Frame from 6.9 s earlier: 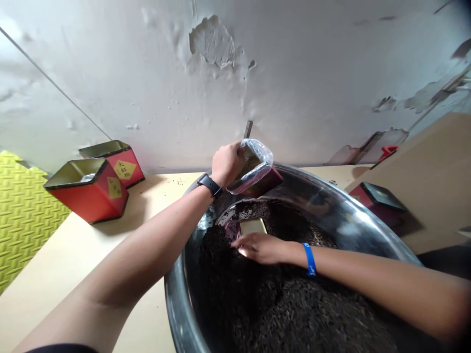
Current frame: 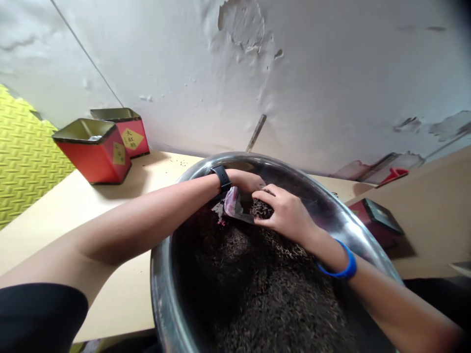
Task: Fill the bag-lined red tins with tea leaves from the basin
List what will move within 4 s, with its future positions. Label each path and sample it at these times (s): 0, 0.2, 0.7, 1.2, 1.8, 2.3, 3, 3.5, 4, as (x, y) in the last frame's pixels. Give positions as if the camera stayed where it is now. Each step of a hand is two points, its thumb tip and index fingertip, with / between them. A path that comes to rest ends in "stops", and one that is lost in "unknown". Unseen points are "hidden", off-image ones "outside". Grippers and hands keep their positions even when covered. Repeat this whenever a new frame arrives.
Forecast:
red tin lined with a plastic bag: (247, 207) (252, 210) (255, 208) (254, 208) (250, 210) (256, 204) (257, 201) (249, 189) (240, 197)
left hand: (263, 197)/(264, 199) (264, 191)/(268, 195) (264, 190)/(275, 191) (273, 207)/(274, 198) (270, 200)/(268, 195) unknown
right hand: (255, 217)/(251, 200) (266, 203)/(265, 189) (268, 203)/(268, 190) (269, 201)/(268, 191) (269, 206)/(265, 196) (272, 199)/(262, 189) (265, 193)/(262, 179) (264, 178)/(259, 175) (224, 165)/(215, 161)

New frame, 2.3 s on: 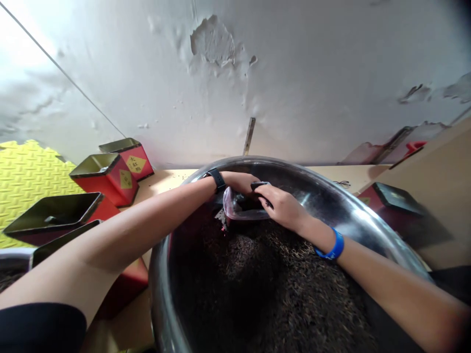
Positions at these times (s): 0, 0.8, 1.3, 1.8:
red tin lined with a plastic bag: (248, 207) (249, 204) (246, 192) (228, 203)
smaller steel basin: (13, 270) (13, 270) (13, 270) (26, 339)
right hand: (263, 199)/(252, 191) (255, 194)/(251, 181) (257, 179)/(253, 177) (208, 175)/(202, 173)

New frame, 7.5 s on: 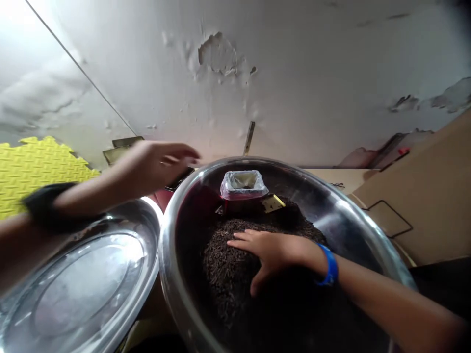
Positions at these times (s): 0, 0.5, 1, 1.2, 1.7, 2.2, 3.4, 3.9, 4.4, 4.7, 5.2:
red tin lined with a plastic bag: (244, 192) (244, 187) (246, 204) (245, 197) (249, 205) stops
left hand: (195, 165)/(198, 159) (254, 174)/(257, 171) (260, 187)/(268, 186) (254, 182)/(262, 181) (254, 191)/(264, 188) (255, 189)/(263, 186) (254, 186)/(261, 185) (256, 188)/(262, 188) (255, 187)/(262, 185) (251, 192)/(257, 191) (253, 192)/(257, 192)
right hand: (259, 296)/(230, 241) (249, 259)/(246, 245) (252, 202)/(250, 192) (254, 201)/(249, 192) (251, 258)/(249, 255) (233, 236)/(226, 231) (250, 293)/(242, 269) (256, 205)/(250, 190) (257, 317)/(243, 281) (250, 218)/(240, 202) (227, 266)/(223, 246)

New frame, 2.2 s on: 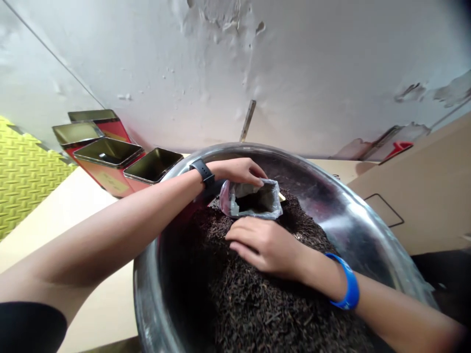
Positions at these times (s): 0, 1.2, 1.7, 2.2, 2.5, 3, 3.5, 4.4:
left hand: (259, 186)/(267, 182) (257, 182)/(264, 179) (260, 184)/(265, 183) (258, 183)/(265, 180) (253, 188)/(259, 187) (256, 189)/(258, 188) stops
right hand: (234, 250)/(225, 241) (257, 323)/(244, 285) (261, 207)/(254, 188) outside/(245, 302) (254, 224)/(242, 203) (227, 288)/(221, 258) (252, 246)/(232, 239) (262, 343)/(237, 320)

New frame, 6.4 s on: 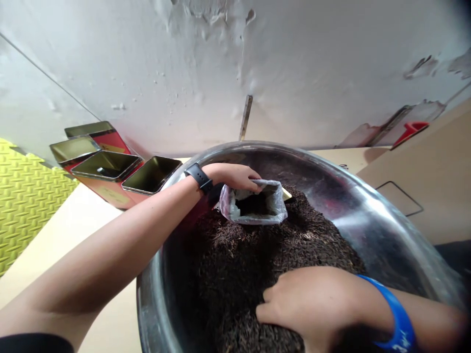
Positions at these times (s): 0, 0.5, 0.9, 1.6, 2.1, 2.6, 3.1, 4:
left hand: (259, 193)/(263, 192) (258, 190)/(262, 189) (260, 194)/(262, 191) (259, 189)/(266, 168) (257, 185)/(265, 182) stops
right hand: outside/(275, 330) (260, 215)/(254, 196) (241, 278)/(235, 251) outside/(249, 322) (258, 212)/(250, 203) outside/(250, 299) (254, 224)/(251, 195) (265, 305)/(258, 282)

